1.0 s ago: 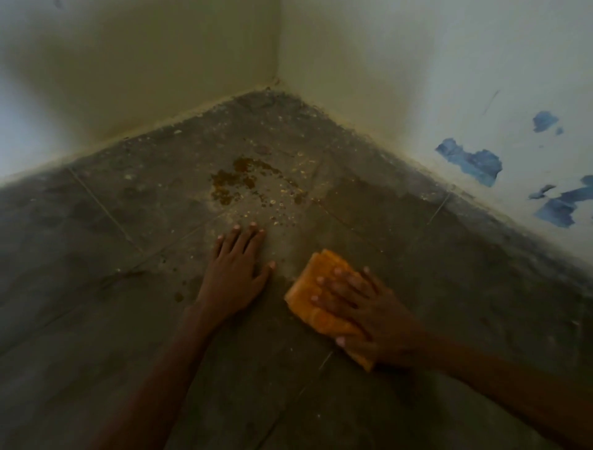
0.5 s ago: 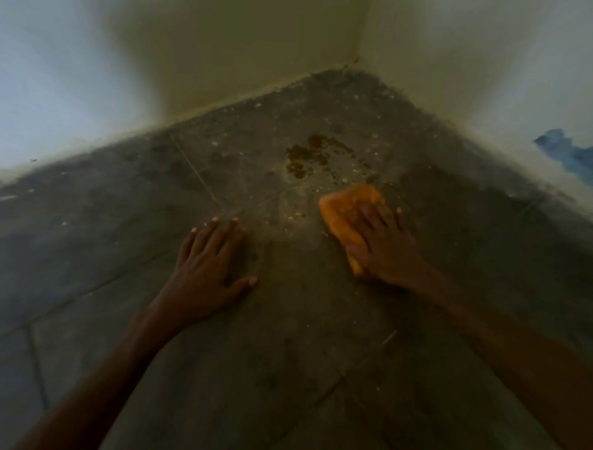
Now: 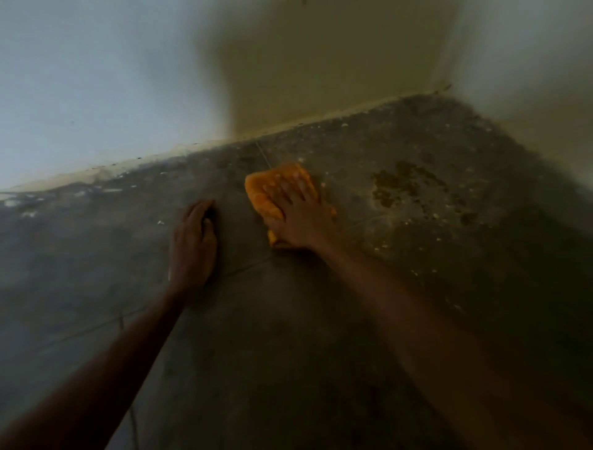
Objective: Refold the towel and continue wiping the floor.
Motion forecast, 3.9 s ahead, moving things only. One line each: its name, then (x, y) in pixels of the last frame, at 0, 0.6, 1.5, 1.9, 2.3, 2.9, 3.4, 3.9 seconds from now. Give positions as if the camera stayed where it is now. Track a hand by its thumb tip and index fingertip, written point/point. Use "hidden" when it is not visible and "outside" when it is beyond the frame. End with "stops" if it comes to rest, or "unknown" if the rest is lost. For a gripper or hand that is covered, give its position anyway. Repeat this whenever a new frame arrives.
orange towel: (284, 199) (327, 213) (380, 149) (438, 158) (481, 202) (495, 150) (512, 184) (541, 266)
left hand: (209, 223)/(213, 202) (230, 207)/(227, 199) (323, 183)/(310, 162) (323, 184)/(311, 165) (320, 189)/(308, 167) (401, 197)/(393, 176) stops
right hand: (264, 213)/(270, 181) (313, 236)/(318, 196) (360, 156)/(371, 134) (425, 161)/(433, 140) (470, 217)/(469, 183) (473, 149)/(486, 134) (495, 194)/(501, 168) (530, 294)/(532, 246)

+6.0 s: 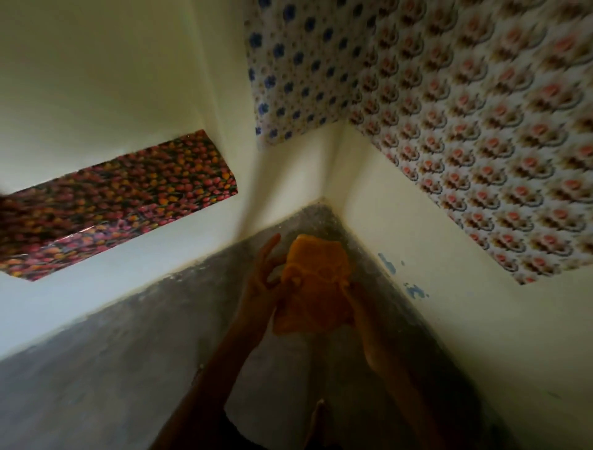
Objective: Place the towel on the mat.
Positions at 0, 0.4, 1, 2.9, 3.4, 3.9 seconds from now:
orange towel: (313, 285) (170, 238) (84, 180) (48, 161) (44, 179) (42, 191)
left hand: (299, 282)/(281, 240) (146, 217)/(150, 198) (31, 135)/(79, 164) unknown
right hand: (336, 285)/(332, 282) (209, 239)/(200, 220) (64, 106)/(93, 138) (61, 163)/(71, 149) unknown

